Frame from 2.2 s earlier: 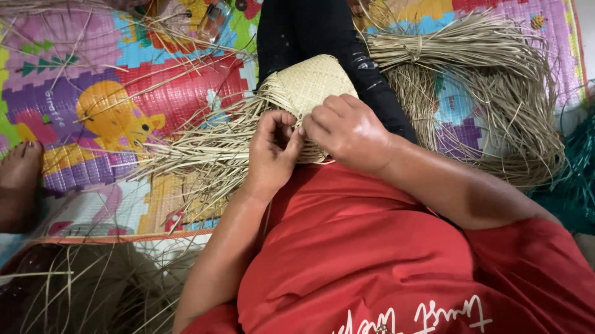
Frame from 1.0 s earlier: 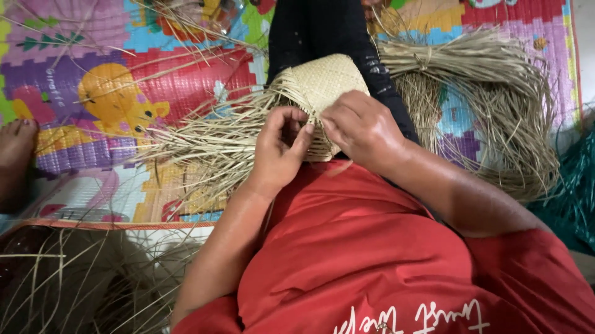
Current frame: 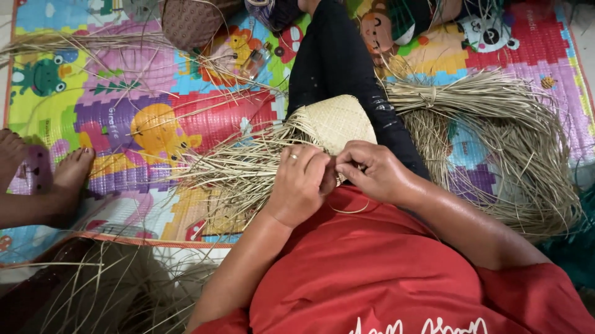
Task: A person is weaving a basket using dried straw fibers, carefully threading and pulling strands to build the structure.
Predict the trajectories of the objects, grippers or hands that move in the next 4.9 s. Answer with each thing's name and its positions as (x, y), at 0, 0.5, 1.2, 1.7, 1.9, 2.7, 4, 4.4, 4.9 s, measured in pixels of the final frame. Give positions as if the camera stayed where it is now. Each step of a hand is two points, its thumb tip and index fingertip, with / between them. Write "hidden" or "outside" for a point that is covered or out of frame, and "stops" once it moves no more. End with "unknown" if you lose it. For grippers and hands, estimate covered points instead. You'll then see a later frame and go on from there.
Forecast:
single straw strand: (350, 212) (354, 211) (335, 195) (331, 193) (332, 194) (331, 193) (330, 197) (330, 198) (338, 196)
left hand: (332, 164)/(330, 158) (330, 168)/(331, 165) (311, 157)/(313, 153) (312, 157)/(314, 147) (312, 159)/(313, 149) (314, 159)/(318, 144) (311, 167)/(320, 153) (309, 162)/(320, 146) (315, 159)/(311, 143)
right hand: (339, 167)/(339, 170) (344, 168)/(343, 171) (336, 152)/(342, 153) (331, 150)/(338, 152) (330, 152)/(338, 153) (328, 150)/(335, 151) (327, 148)/(334, 154) (333, 149)/(337, 154) (324, 141)/(327, 145)

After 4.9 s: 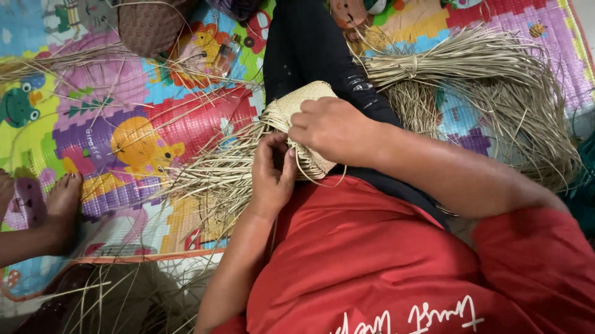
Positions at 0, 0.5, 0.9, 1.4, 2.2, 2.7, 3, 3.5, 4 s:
partly woven straw basket: (293, 116) (292, 112) (291, 116) (293, 117) (303, 127) stops
single straw strand: (321, 185) (315, 183) (323, 192) (319, 190) (320, 196) (323, 197) (326, 202) (331, 199) (323, 197)
left hand: (293, 150)/(287, 135) (295, 153)/(287, 138) (298, 156)/(289, 139) (296, 156)/(287, 138) (294, 158)/(288, 140) (286, 155)/(287, 146) (302, 143)/(302, 133) (309, 143)/(305, 144) (282, 148)/(282, 145)
right hand: (297, 131)/(301, 135) (292, 143)/(294, 135) (305, 140)/(307, 136) (295, 138)/(301, 136) (325, 133)/(312, 130) (324, 135)/(317, 131) (318, 140)/(313, 137) (320, 143)/(328, 150) (316, 139)/(326, 144)

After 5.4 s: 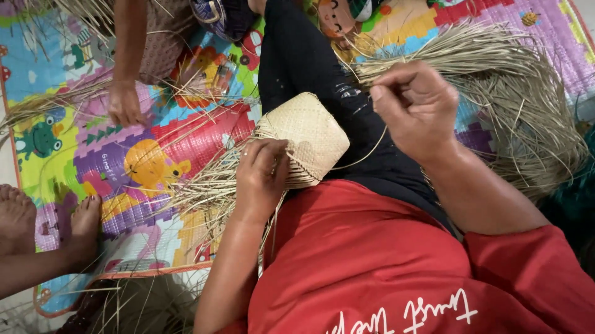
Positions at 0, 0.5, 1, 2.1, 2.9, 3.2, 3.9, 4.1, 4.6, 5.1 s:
partly woven straw basket: (299, 139) (298, 137) (299, 138) (303, 137) (305, 135) (311, 133) (311, 132) (310, 131) (300, 129) (299, 127)
single straw strand: (366, 156) (291, 149) (253, 129) (342, 133) (374, 119) (375, 126) (369, 153) (366, 165) (331, 191) (328, 196)
left hand: (285, 155)/(285, 143) (263, 135)/(266, 135) (205, 137)/(213, 138) (287, 149)/(289, 144) (292, 154)/(288, 144) (299, 151)/(294, 142) (312, 152)/(313, 147) (320, 158)/(319, 153) (280, 160)/(281, 145) (291, 156)/(288, 137)
right hand: (376, 92)/(383, 87) (390, 71)/(385, 49) (346, 118)/(340, 111) (393, 110)/(394, 100) (428, 67)/(425, 57) (396, 81)/(389, 79) (382, 85)/(372, 88) (372, 92)/(366, 90) (324, 139)/(317, 135) (318, 142)/(315, 145)

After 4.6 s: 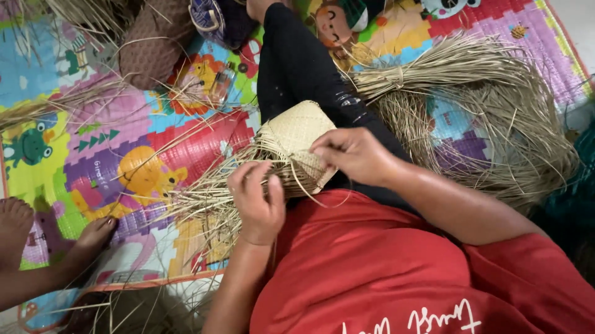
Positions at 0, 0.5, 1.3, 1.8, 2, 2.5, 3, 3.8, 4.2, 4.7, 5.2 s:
single straw strand: (325, 206) (322, 211) (325, 210) (329, 215) (334, 211) (334, 214) (333, 213) (326, 203) (320, 202) (243, 149) (193, 174)
left hand: (274, 176)/(275, 160) (284, 171)/(281, 152) (289, 173)/(291, 157) (292, 174)/(296, 160) (293, 175)/(297, 160) (292, 174)/(297, 160) (292, 175)/(297, 160) (284, 169)/(288, 154) (289, 151)/(287, 150) (213, 161)/(212, 160) (149, 193)/(149, 193)
right hand: (318, 154)/(310, 150) (311, 157)/(309, 160) (313, 156)/(313, 160) (313, 155)/(312, 159) (309, 155)/(309, 159) (314, 158)/(312, 159) (310, 156)/(309, 158) (304, 150)/(302, 157) (301, 151)/(299, 158) (299, 146)/(301, 155) (299, 147)/(296, 152)

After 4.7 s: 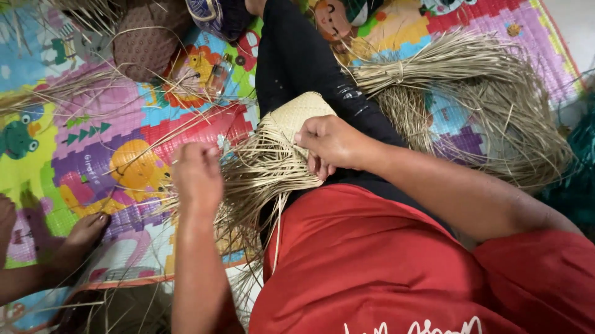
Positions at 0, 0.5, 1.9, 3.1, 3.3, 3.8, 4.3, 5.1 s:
partly woven straw basket: (291, 135) (290, 131) (292, 144) (298, 147) (304, 144) (293, 144) (288, 146) (294, 143)
single straw strand: (244, 141) (192, 167) hidden hidden hidden hidden hidden hidden
left hand: (213, 152)/(212, 152) (147, 184)/(146, 185) (262, 145)/(260, 147) (251, 148)/(245, 150) (242, 143)/(235, 156) (267, 135)/(264, 142) (248, 122)/(244, 127) (274, 139)/(261, 140)
right hand: (302, 139)/(303, 148) (302, 140)/(298, 145) (289, 147)/(291, 142) (292, 147)/(296, 143) (292, 145)/(296, 140) (289, 146)/(292, 139) (289, 148)/(292, 143) (309, 114)/(312, 95)

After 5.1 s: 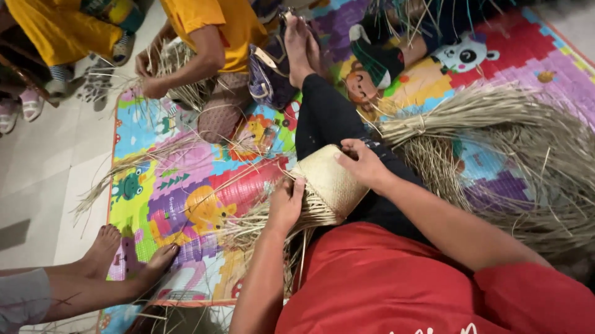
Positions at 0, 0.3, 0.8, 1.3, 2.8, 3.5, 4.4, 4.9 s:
partly woven straw basket: (325, 184) (336, 182) (336, 163) (329, 183) (317, 184) (328, 173) (336, 178) (336, 176)
single straw strand: hidden hidden hidden hidden hidden (342, 177) (369, 183) (386, 204)
left hand: (303, 178)/(299, 182) (329, 174)/(314, 182) (363, 184)/(341, 159) (341, 213)/(336, 181) (301, 224)/(301, 218) (343, 210)/(337, 196) (332, 191)/(325, 193) (341, 196)/(325, 196)
right hand: (337, 159)/(343, 144) (347, 150)/(348, 148) (364, 148)/(345, 154) (364, 183)/(360, 186) (350, 197)/(350, 162) (345, 194)/(346, 179) (397, 144)/(395, 150) (435, 193)/(435, 200)

